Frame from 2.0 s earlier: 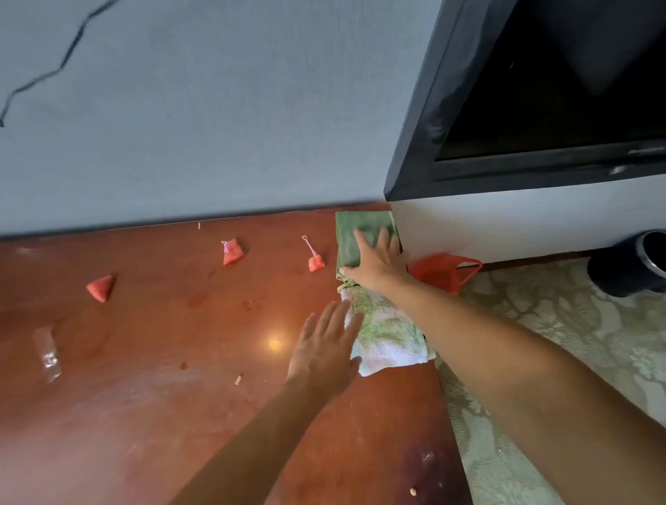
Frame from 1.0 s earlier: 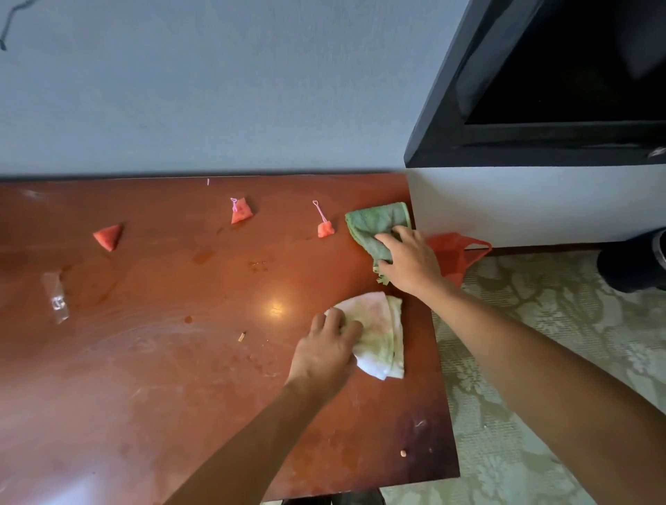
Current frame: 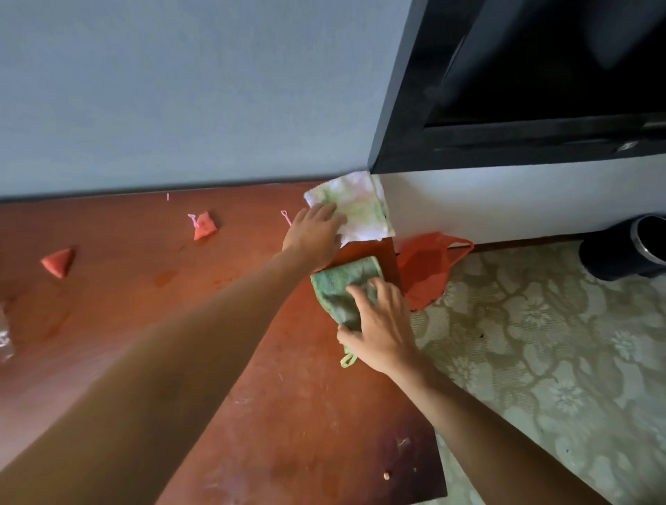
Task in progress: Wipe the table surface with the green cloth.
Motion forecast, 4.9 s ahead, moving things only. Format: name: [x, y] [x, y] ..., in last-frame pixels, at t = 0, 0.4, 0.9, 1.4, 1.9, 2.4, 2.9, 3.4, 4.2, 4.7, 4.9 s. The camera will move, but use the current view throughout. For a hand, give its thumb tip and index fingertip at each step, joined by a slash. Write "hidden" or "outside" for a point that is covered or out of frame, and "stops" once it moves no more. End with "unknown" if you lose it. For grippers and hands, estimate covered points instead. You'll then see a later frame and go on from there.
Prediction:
green cloth: [349, 294] [355, 288] [317, 365] [243, 412] [439, 491] [268, 379] [410, 445] [306, 459] [246, 443] [312, 347] [276, 376]
left hand: [336, 235]/[341, 218] [287, 348]/[285, 340] [265, 418]/[262, 379] [188, 467]/[189, 444] [246, 484]/[256, 434] [230, 475]/[233, 447] [223, 468]/[238, 431] [171, 485]/[171, 480] outside/[175, 464] [269, 474]/[270, 424] [271, 475]/[271, 425]
right hand: [343, 327]/[351, 291] [338, 294]/[352, 263] [309, 373]/[303, 342] [226, 415]/[235, 385] [433, 478]/[463, 465] [253, 371]/[270, 352] [398, 439]/[423, 422] [296, 458]/[304, 431] [231, 446]/[241, 416] [296, 345]/[307, 318] [270, 380]/[262, 356]

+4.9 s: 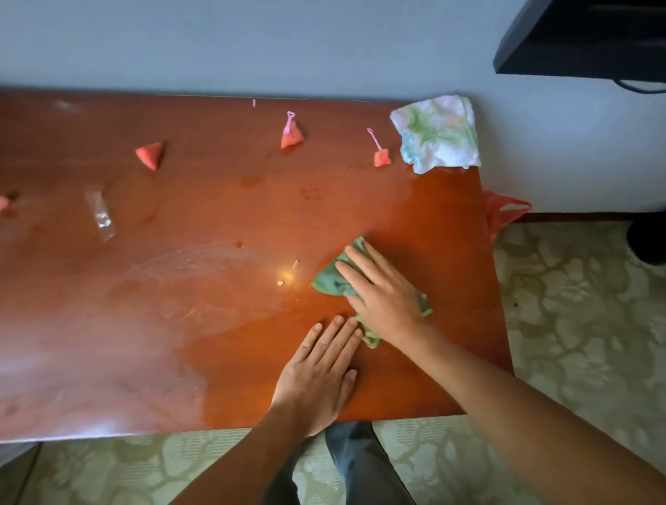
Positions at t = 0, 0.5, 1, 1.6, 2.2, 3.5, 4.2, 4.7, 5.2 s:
green cloth: [362, 281] [308, 343] [303, 273] [139, 367] [230, 378] [197, 348] [154, 337] [189, 306] [239, 271]
small oblong crumb: [296, 263] [296, 263] [327, 231] stops
left hand: [353, 370]/[351, 329] [252, 387]/[259, 371] [208, 397]/[223, 358] [91, 422]/[97, 379] [85, 420]/[89, 370] [122, 394]/[109, 338] [130, 392]/[112, 339] stops
right hand: [352, 288]/[347, 264] [292, 348]/[276, 333] [289, 269]/[293, 244] [116, 373]/[123, 343] [215, 368]/[241, 349] [154, 337]/[187, 309] [115, 337]/[128, 313] [159, 298]/[173, 277] [214, 257]/[233, 241]

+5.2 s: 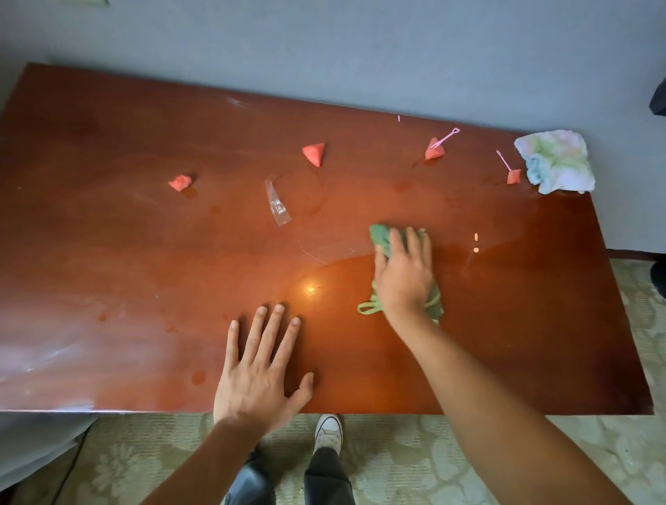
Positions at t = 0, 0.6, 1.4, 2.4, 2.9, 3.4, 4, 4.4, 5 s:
green cloth: [403, 266] [417, 255] [355, 278] [322, 366] [218, 361] [237, 341] [240, 334] [217, 314] [236, 313]
left hand: [305, 373]/[290, 317] [304, 374]/[289, 317] [304, 372]/[289, 317] [182, 380]/[178, 331] [202, 394]/[219, 352] [267, 365]/[259, 313] [252, 349]/[259, 302] [225, 333]/[235, 289] [245, 331]/[259, 295]
right hand: [382, 250]/[395, 238] [398, 240]/[411, 227] [328, 267]/[337, 248] [303, 352]/[325, 333] [223, 375]/[225, 333] [315, 329]/[330, 292] [313, 328]/[330, 293] [318, 327]/[330, 292] [293, 324]/[328, 294]

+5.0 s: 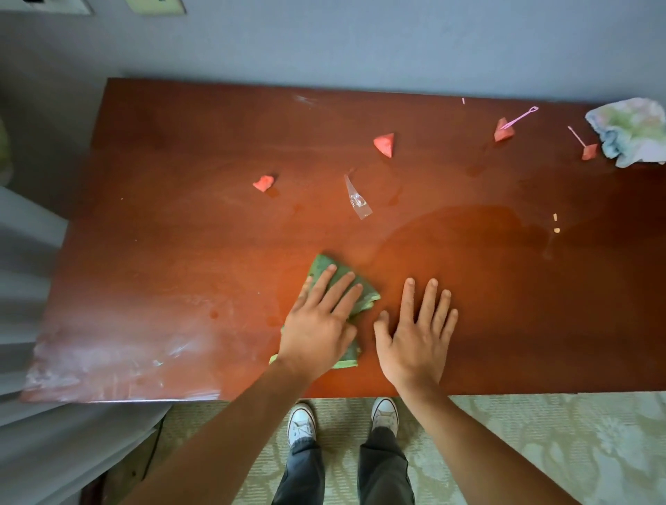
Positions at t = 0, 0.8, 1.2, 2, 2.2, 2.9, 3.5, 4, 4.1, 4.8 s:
green cloth: [333, 305] [257, 348] [270, 354] [220, 376] [132, 379] [131, 383] [93, 395] [71, 400] [38, 397] [69, 367]
left hand: [345, 322]/[352, 287] [269, 370]/[265, 325] [282, 382]/[290, 337] [231, 403]/[237, 360] [144, 398]/[144, 356] [147, 408]/[145, 361] [109, 422]/[109, 373] [84, 432]/[81, 380] [57, 419]/[48, 371] [92, 380]/[80, 335]
right hand: [386, 314]/[414, 283] [357, 322]/[388, 294] [323, 322]/[367, 296] [327, 322]/[369, 296] [327, 322]/[370, 296] [204, 358]/[215, 334] [202, 359]/[217, 329] stops

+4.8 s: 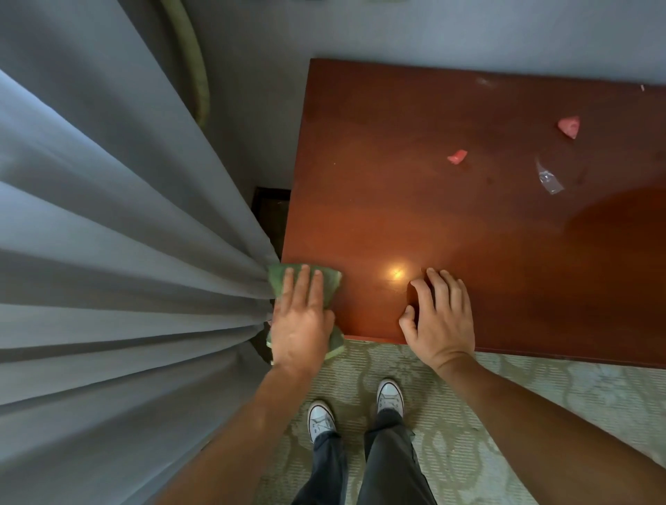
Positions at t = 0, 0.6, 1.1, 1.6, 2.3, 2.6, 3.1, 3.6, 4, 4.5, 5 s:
green cloth: [306, 302] [377, 315] [327, 278] [388, 296] [414, 283] [462, 278] [337, 251] [321, 243] [367, 227] [361, 210] [378, 161]
left hand: [322, 316]/[315, 276] [388, 341]/[394, 300] [342, 283]/[328, 247] [333, 299]/[342, 275] [325, 296]/[336, 271] [325, 295]/[336, 270] [319, 290]/[321, 276] [315, 290]/[317, 282] [322, 292]/[322, 267] [339, 291]/[323, 247] [344, 286]/[325, 242]
right hand: [414, 308]/[422, 285] [414, 313]/[419, 286] [415, 311]/[419, 287] [349, 304]/[374, 275] [405, 277]/[401, 258] [450, 269]/[461, 249] [323, 252]/[313, 240] [302, 249]/[292, 240] [348, 225]/[343, 206] [343, 213]/[332, 192] [369, 153]/[368, 132]

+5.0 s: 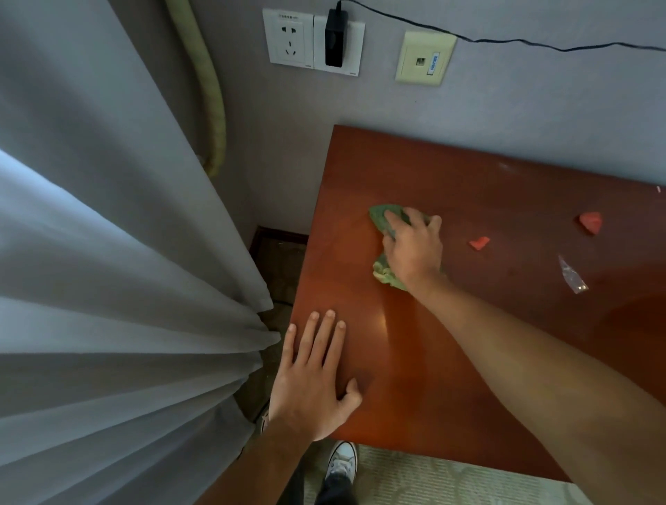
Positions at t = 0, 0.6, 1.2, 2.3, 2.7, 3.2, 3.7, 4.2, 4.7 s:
green cloth: [399, 239] [357, 229] [395, 304] [389, 266] [374, 185] [364, 158] [361, 147] [390, 168] [434, 167]
left hand: [352, 379]/[335, 324] [341, 374]/[336, 330] [349, 363]/[346, 326] [348, 283]/[336, 248] [358, 282]/[344, 238] [367, 259]/[354, 214] [366, 259]/[355, 215] [364, 262]/[351, 220] [363, 262]/[351, 220]
right hand: [390, 231]/[389, 208] [338, 226]/[330, 206] [377, 304]/[367, 281] [366, 264]/[355, 248] [354, 176]/[348, 159] [346, 147]/[338, 130] [346, 137]/[345, 120] [374, 164]/[370, 144] [424, 156]/[430, 141]

